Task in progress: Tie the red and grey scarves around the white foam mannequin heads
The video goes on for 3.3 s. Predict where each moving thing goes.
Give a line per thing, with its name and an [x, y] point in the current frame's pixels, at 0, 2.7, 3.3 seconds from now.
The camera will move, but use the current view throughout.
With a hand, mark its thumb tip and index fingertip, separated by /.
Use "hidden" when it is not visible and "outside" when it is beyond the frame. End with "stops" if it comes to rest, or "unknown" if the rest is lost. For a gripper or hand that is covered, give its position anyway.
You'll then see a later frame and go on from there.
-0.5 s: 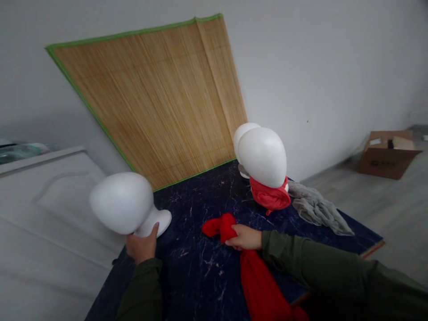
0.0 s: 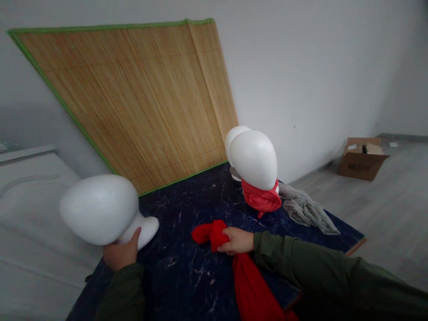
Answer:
white foam mannequin head: [106, 212] [165, 301] [165, 301]
bright red scarf: [242, 262] outside outside
left hand: [142, 228]/[117, 236] outside outside
right hand: [219, 252]/[221, 250] outside outside

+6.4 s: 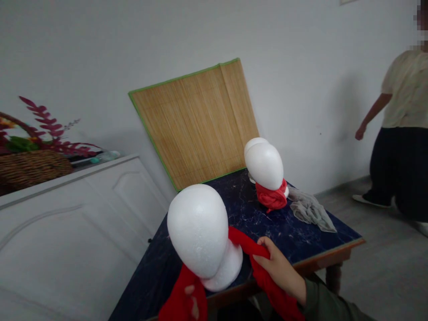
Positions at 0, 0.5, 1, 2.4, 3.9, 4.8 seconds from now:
white foam mannequin head: [200, 234] [200, 234] [200, 234] [281, 199] [295, 194] [295, 194]
bright red scarf: [244, 244] [229, 277] [235, 288] [291, 256] [301, 243] [301, 243]
right hand: [256, 255]/[258, 249] [251, 295]/[238, 295] [247, 272]/[254, 289] [305, 215]/[302, 211] [227, 243]/[224, 224] [226, 249]/[226, 235]

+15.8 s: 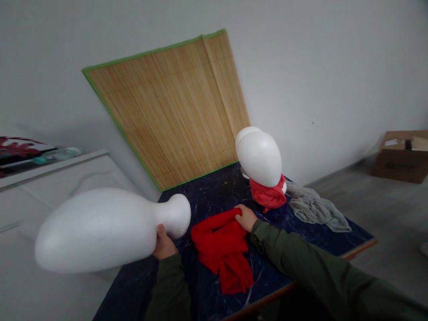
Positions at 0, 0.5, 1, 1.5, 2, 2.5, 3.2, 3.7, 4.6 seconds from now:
white foam mannequin head: [110, 229] [135, 209] [142, 196] stops
bright red scarf: [222, 248] [222, 248] [220, 243] [221, 245] [227, 249] [210, 259] [208, 247] [206, 248] [196, 228]
left hand: [159, 226]/[150, 227] [164, 215]/[146, 219] [167, 206]/[146, 214] [172, 211]/[144, 222] [212, 233]/[207, 226] [176, 223]/[182, 219] [187, 216]/[178, 208] [214, 228]/[208, 218] [206, 235]/[209, 227]
right hand: [237, 216]/[234, 210] [237, 217]/[232, 211] [236, 218]/[231, 212] [235, 217]/[231, 212] [230, 225]/[227, 213] [230, 256]/[223, 260] [219, 230]/[212, 223] [214, 261]/[206, 246] [283, 178]/[278, 181]

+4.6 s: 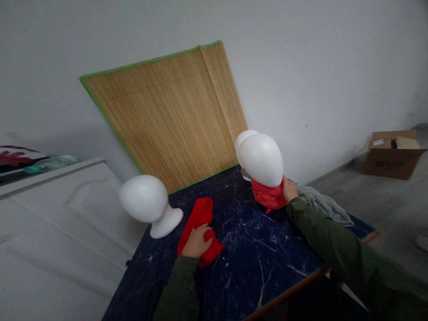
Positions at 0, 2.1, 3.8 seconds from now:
bright red scarf: [200, 232] [185, 235] [185, 235]
white foam mannequin head: [261, 162] [209, 203] [116, 238]
coral red scarf: [270, 195] [228, 260] [235, 251]
left hand: [211, 239]/[213, 230] [206, 228]/[203, 214] [153, 257]/[97, 269]
right hand: [284, 178]/[278, 181] [239, 219]/[232, 214] [236, 225]/[236, 224]

